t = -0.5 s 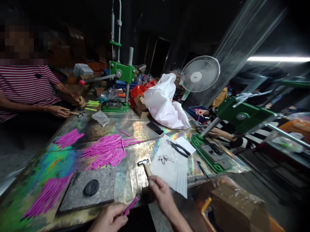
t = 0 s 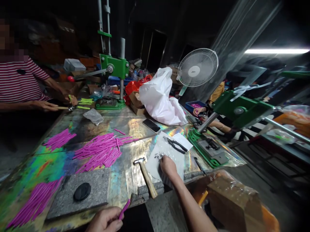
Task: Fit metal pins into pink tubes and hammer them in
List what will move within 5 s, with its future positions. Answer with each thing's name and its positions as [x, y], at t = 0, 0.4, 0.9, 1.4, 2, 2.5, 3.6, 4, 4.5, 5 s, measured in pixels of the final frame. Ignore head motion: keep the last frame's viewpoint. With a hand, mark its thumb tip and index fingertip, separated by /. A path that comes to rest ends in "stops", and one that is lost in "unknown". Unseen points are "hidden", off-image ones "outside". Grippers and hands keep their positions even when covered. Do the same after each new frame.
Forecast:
pink tube: [123, 208] [122, 206] [121, 205] [111, 208] [97, 204] [98, 203] [56, 202] [54, 199] [58, 198] [63, 196]
right hand: [159, 159]/[161, 159] [160, 158]/[161, 160] [141, 183]/[144, 191] [119, 207]/[122, 217] [114, 212]/[121, 221] [115, 213]/[121, 221] [137, 186]/[139, 192] [146, 182]/[149, 179] stops

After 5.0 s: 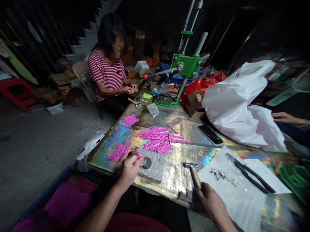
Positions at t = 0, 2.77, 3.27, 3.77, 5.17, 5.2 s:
wooden-handled hammer: [195, 177] hidden hidden [200, 184] stops
left hand: [142, 158]/[144, 161] [138, 141]/[138, 144] [140, 141]/[139, 143] [165, 192]/[167, 202] unknown

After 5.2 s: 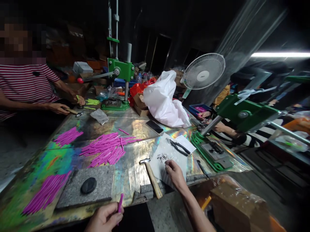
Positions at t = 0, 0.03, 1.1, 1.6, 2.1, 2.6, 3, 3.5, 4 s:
pink tube: [120, 205] [120, 205] [115, 199] [106, 196] [107, 195] [104, 196] [67, 191] [67, 189] [78, 183]
small metal pin: [166, 163] [165, 164] [124, 205] [121, 205] [121, 206] [117, 205] hidden hidden hidden
right hand: [165, 164]/[166, 166] [164, 165]/[165, 167] [124, 201]/[130, 210] [122, 202]/[126, 212] [120, 203]/[123, 214] [117, 202]/[123, 210] [149, 180]/[151, 181] [151, 181]/[154, 176] [152, 181]/[152, 180]

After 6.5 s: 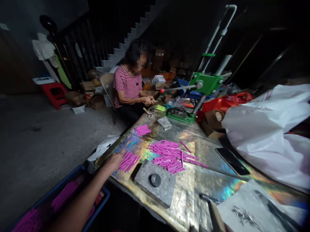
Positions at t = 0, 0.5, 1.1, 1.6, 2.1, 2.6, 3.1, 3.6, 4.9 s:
pink tube: hidden hidden hidden [184, 207] [183, 201] [186, 206] [186, 207] [182, 203] [174, 197]
small metal pin: hidden hidden hidden hidden hidden hidden [239, 221] [200, 229] [185, 221]
left hand: [123, 159]/[123, 162] [160, 154]/[158, 153] [163, 163]/[161, 169] [184, 207]/[181, 202] [191, 208]/[186, 208] [196, 213]/[190, 215] [196, 213]/[189, 215] [190, 208]/[186, 208] [181, 200]/[177, 201]

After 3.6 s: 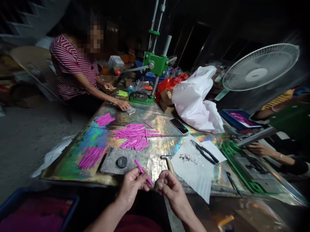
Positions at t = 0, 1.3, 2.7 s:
pink tube: [143, 173] [137, 171] [111, 158]
small metal pin: [157, 184] [146, 185] hidden
left hand: [149, 173]/[147, 175] [142, 171]/[140, 173] [115, 159]/[116, 161]
right hand: [159, 181]/[162, 182] [156, 181]/[158, 184] [172, 178]/[173, 178]

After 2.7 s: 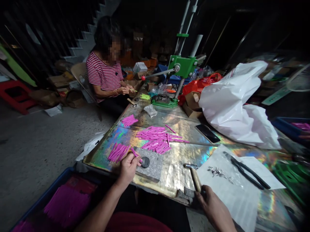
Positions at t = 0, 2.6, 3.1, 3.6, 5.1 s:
left hand: [140, 156]/[141, 159] [115, 148]/[117, 151] [148, 141]/[145, 144] [147, 140]/[147, 142] [179, 184]/[174, 186]

